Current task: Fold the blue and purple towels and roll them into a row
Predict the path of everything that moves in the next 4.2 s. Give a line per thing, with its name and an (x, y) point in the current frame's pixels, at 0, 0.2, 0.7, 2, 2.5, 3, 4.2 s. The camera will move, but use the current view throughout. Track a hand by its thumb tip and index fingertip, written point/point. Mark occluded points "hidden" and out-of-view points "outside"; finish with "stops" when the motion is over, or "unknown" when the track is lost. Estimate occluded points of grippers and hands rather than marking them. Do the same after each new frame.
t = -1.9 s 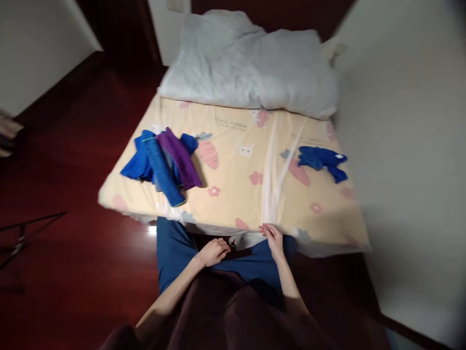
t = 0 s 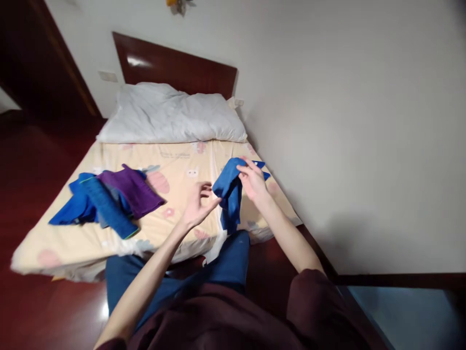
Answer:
blue towel: (230, 189) (210, 208) (191, 217) (224, 197) (232, 176) (224, 206) (222, 205)
left hand: (216, 199)/(211, 187) (208, 199)/(206, 184) (180, 186)/(187, 185) (153, 169)/(151, 171) (166, 168)/(170, 167) (170, 235)/(178, 234) (134, 184)/(140, 185)
right hand: (238, 164)/(238, 156) (213, 189)/(216, 178) (202, 204)/(201, 202) (296, 187)/(296, 185) (290, 186)/(289, 181) (269, 222)/(266, 220) (154, 211)/(150, 208)

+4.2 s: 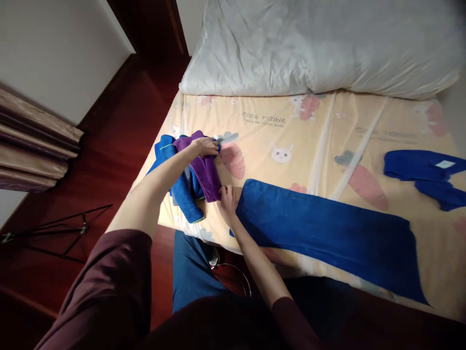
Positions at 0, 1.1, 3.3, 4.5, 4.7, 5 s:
blue towel: (326, 233) (326, 233) (287, 196) (285, 201) stops
purple towel: (204, 167) (167, 157) (171, 161) stops
left hand: (205, 156)/(210, 159) (172, 135)/(172, 139) (240, 167)/(237, 161) (259, 209)/(263, 196) (274, 208)/(275, 195) (239, 196)/(235, 183)
right hand: (220, 197)/(217, 192) (160, 189)/(169, 185) (380, 201)/(388, 193) (328, 222)/(330, 208) (280, 208)/(282, 195) (330, 224)/(336, 212)

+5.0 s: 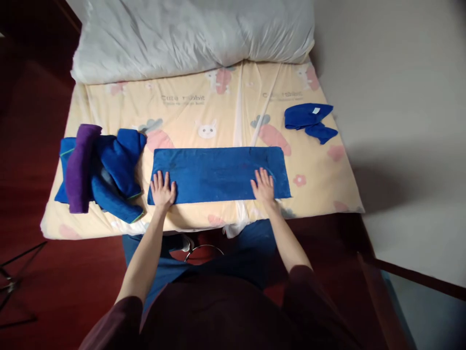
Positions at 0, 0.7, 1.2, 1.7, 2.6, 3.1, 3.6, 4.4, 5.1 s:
left hand: (174, 183)/(167, 171) (183, 180)/(176, 167) (181, 154)/(174, 145) (173, 154)/(166, 143) (174, 246)/(168, 228) (178, 244)/(183, 237) (212, 156)/(211, 157) (219, 146)/(217, 150) (223, 144)/(220, 150)
right hand: (253, 181)/(256, 170) (252, 174)/(256, 164) (256, 155)/(262, 146) (272, 157)/(280, 149) (224, 217)/(222, 214) (219, 202)/(215, 202) (219, 197)/(216, 202) stops

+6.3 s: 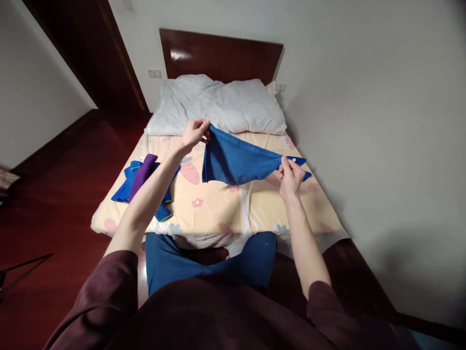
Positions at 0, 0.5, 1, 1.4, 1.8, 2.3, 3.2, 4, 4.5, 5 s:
blue towel: (235, 158) (223, 169) (222, 169) (221, 191) (215, 165) (216, 182) (217, 198) (216, 199) stops
left hand: (213, 118)/(208, 130) (185, 127)/(179, 138) (185, 136)/(178, 141) (183, 151)/(177, 149) (190, 131)/(185, 131) (191, 200)/(190, 201) (192, 215)/(189, 217) (190, 219)/(188, 222) (196, 215)/(195, 209) (207, 217)/(206, 207)
right hand: (283, 155)/(280, 171) (266, 144)/(271, 152) (270, 157)/(277, 156) (268, 170)/(274, 170) (250, 143)/(256, 145) (238, 200)/(241, 203) (237, 219)/(238, 222) (236, 223)/(238, 223) (231, 214)/(233, 207) (222, 218)/(224, 209)

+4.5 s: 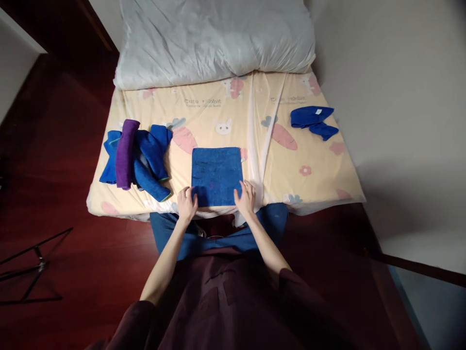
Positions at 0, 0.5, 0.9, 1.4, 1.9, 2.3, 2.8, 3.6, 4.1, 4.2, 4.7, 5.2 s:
left hand: (197, 195)/(195, 187) (210, 195)/(207, 183) (205, 167)/(205, 160) (196, 147)/(196, 149) (215, 158)/(216, 151) (205, 152)/(202, 144) (210, 180)/(208, 169) (204, 199)/(202, 188) (194, 208)/(199, 202) (193, 209)/(199, 201) (188, 207)/(195, 202) (190, 207)/(197, 204)
right hand: (236, 190)/(239, 181) (226, 194)/(228, 183) (230, 168)/(230, 161) (237, 149)/(237, 149) (218, 157)/(215, 151) (233, 151)/(236, 143) (223, 175)/(225, 165) (230, 195)/(230, 184) (246, 206)/(241, 199) stops

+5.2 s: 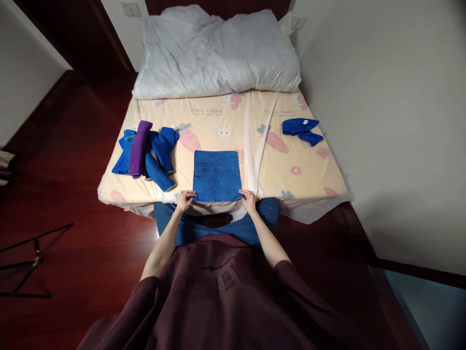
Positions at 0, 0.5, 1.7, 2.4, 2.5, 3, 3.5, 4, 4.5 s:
left hand: (192, 197)/(198, 195) (193, 195)/(197, 194) (194, 188)/(195, 190) (194, 187)/(194, 189) (194, 187)/(194, 189) (204, 195)/(207, 186) (199, 191)/(203, 182) (193, 202)/(201, 193) (193, 194)/(196, 192)
right hand: (244, 198)/(237, 192) (244, 196)/(236, 193) (240, 184)/(241, 188) (240, 184)/(241, 188) (240, 184)/(241, 187) (232, 193)/(227, 185) (237, 190)/(231, 182) (243, 199)/(236, 193) (242, 195)/(239, 192)

